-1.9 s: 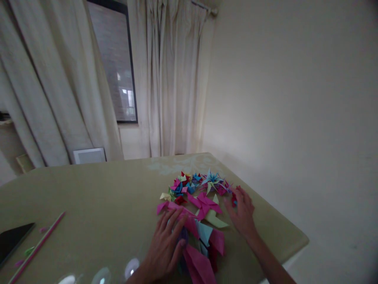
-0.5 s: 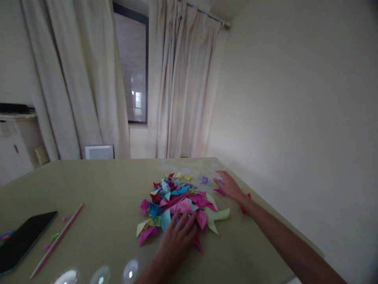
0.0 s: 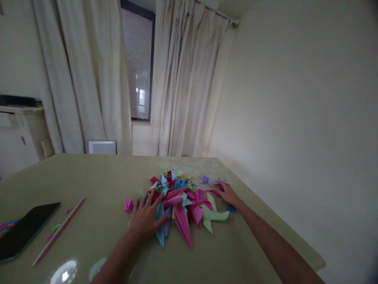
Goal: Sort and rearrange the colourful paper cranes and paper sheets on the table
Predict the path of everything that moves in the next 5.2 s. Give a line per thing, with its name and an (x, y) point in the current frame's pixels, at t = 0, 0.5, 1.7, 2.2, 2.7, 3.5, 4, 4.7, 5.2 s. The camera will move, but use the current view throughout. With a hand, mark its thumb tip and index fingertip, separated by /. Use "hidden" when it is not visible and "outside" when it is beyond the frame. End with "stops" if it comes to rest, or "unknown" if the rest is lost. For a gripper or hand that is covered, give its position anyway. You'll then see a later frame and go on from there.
magenta paper pinwheel: (199, 199) (191, 217) (195, 184) hidden hidden (172, 206) (159, 209) (146, 216) (150, 229)
pale green paper pinwheel: (211, 213) (207, 219) (214, 195) (212, 192) (206, 189) (196, 183) (196, 183) (166, 184) (166, 170)
light blue paper plane: (160, 233) (175, 258) hidden hidden hidden hidden hidden hidden hidden
lavender paper crane: hidden hidden hidden hidden hidden (141, 195) (132, 199) (95, 220) (95, 220)
pile of colourful origami: (174, 197) (167, 198) (168, 206) (164, 212) (168, 205) (169, 204) (160, 208) (158, 211) (157, 211)
left hand: (167, 214)/(163, 193) (188, 235)/(183, 209) (155, 199)/(156, 192) (136, 236)/(138, 209) (170, 247)/(186, 230) (172, 197)/(170, 193) (154, 223)/(156, 200) (171, 252)/(177, 223) (160, 202)/(155, 189)
right hand: (214, 188)/(215, 182) (169, 188)/(166, 185) (181, 225)/(181, 202) (179, 196)/(183, 177) unknown

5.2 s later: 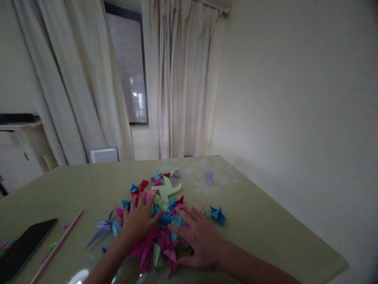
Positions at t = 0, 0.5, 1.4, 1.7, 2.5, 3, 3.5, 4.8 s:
magenta paper pinwheel: (150, 241) (151, 252) (152, 272) (168, 275) (167, 216) (156, 191) (153, 190) hidden
light blue paper plane: hidden (97, 262) hidden hidden hidden (124, 203) (124, 203) (110, 208)
pile of colourful origami: (157, 219) (152, 225) (157, 220) (156, 215) (153, 211) (150, 211) (149, 211) (152, 204)
left hand: (160, 210)/(154, 196) (154, 252)/(157, 222) (141, 280)/(143, 241) (150, 280)/(160, 248) (156, 208)/(152, 196) (153, 252)/(161, 225) (98, 251)/(112, 228) (150, 203)/(147, 190)
right hand: (176, 268)/(169, 224) (170, 207)/(166, 192) (178, 251)/(175, 222) (169, 212)/(168, 193) (169, 259)/(168, 225) (165, 198)/(158, 188) (201, 205)/(204, 190) (155, 280)/(147, 241)

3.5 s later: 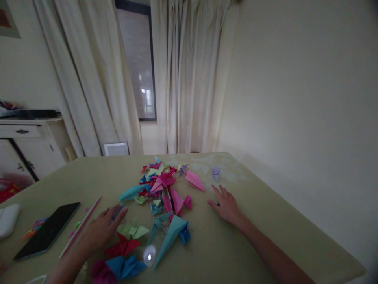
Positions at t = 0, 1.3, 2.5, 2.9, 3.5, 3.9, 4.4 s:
magenta paper pinwheel: (162, 182) hidden (168, 185) (131, 196) stops
light blue paper plane: (133, 193) (124, 195) (103, 215) stops
pile of colourful origami: (158, 201) (162, 195) (162, 186) (165, 186) (152, 195) (161, 190) (159, 189)
left hand: (114, 232)/(126, 214) (159, 194)/(157, 182) (189, 212)/(191, 190) (156, 198)/(150, 186) (135, 261)/(135, 226) (170, 238)/(172, 207) (170, 227)/(169, 202)
right hand: (208, 200)/(211, 185) (165, 262)/(157, 228) (185, 200)/(185, 183) (185, 233)/(183, 202) (161, 210)/(155, 188) (185, 188)/(182, 172) (196, 165)/(200, 163)

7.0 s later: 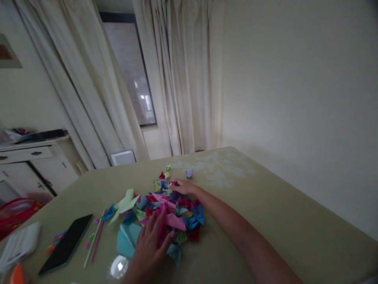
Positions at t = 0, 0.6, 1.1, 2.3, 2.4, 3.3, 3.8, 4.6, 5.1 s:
magenta paper pinwheel: (161, 221) (172, 232) (139, 224) (142, 229) stops
pale green paper pinwheel: (125, 204) (125, 204) (117, 206) stops
light blue paper plane: (128, 239) (146, 235) (129, 241) (124, 249) stops
pink paper plane: (165, 202) (160, 196) (155, 191) (161, 212) stops
blue paper crane: (198, 215) (202, 225) (206, 214) (216, 192) (230, 184) (242, 194) stops
blue paper crane: hidden hidden (196, 222) (192, 212) (191, 211) (205, 221) (236, 178) (234, 189) (235, 190)
magenta paper crane: hidden (198, 203) (193, 192) stops
pile of colourful origami: (167, 215) (168, 212) (151, 201) (147, 200) stops
left hand: (167, 230)/(163, 210) (178, 247)/(174, 220) (172, 212)/(172, 204) (193, 208)/(193, 203) (194, 208)/(193, 204) (204, 213)/(202, 222) (183, 207)/(183, 203) (195, 222)/(201, 221) (202, 223)/(204, 225)

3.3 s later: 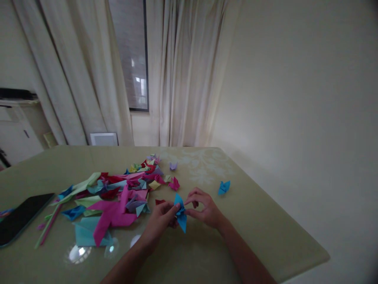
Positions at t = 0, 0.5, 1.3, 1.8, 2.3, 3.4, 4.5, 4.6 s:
blue paper crane: (181, 212) (218, 176) (214, 186) stops
magenta paper crane: (174, 184) (174, 184) (174, 184) (174, 184) (225, 186) (234, 193) (231, 195) (232, 195)
lavender paper crane: (132, 205) (132, 205) (132, 205) (132, 205) (132, 205) hidden (167, 193) (169, 193)
left hand: (181, 203)/(178, 212) (161, 196)/(162, 192) (171, 212)/(177, 212) (177, 214)/(179, 215) (175, 216)/(181, 217) (143, 200)/(148, 197) (162, 192)/(163, 187) (161, 192)/(162, 189)
right hand: (184, 213)/(183, 206) (217, 179)/(219, 181) (215, 185)/(216, 188) (177, 186)/(176, 177) (225, 185)/(224, 184) (232, 192)/(237, 190) (230, 196)/(231, 196) (230, 196)/(232, 196)

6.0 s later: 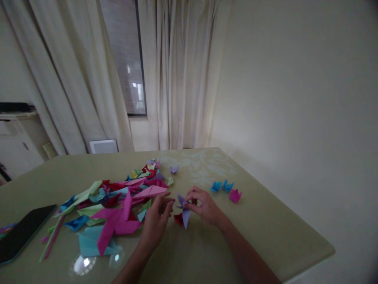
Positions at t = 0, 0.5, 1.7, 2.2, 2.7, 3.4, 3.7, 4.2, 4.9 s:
magenta paper pinwheel: (117, 220) (117, 220) (117, 220) (115, 223) (154, 178) (181, 207) stops
pink paper plane: (151, 192) (156, 192) (199, 243) (192, 247) stops
lavender paper crane: (185, 208) (211, 191) (205, 191) stops
small red paper boat: (178, 219) (178, 219) (201, 172) stops
small pale green origami piece: (144, 211) (144, 211) (144, 211) (144, 211) (144, 211) (166, 208) (175, 207) (200, 173) (203, 180)
red paper crane: hidden hidden hidden hidden hidden hidden (150, 199) (161, 200) (176, 203)
left hand: (170, 202)/(169, 194) (147, 195)/(148, 187) (194, 254)/(189, 249) (182, 230)/(190, 220) (169, 213)/(175, 210) (161, 202)/(162, 203) (175, 208)/(177, 209) (146, 202)/(150, 199) (166, 205)/(171, 204)
right hand: (184, 202)/(185, 202) (214, 185)/(213, 186) (201, 172)/(200, 173) (130, 209)/(134, 196) (171, 172)/(176, 164) (183, 196)/(184, 190) (174, 208)/(173, 207) (204, 173)/(202, 174) (175, 205)/(171, 203)

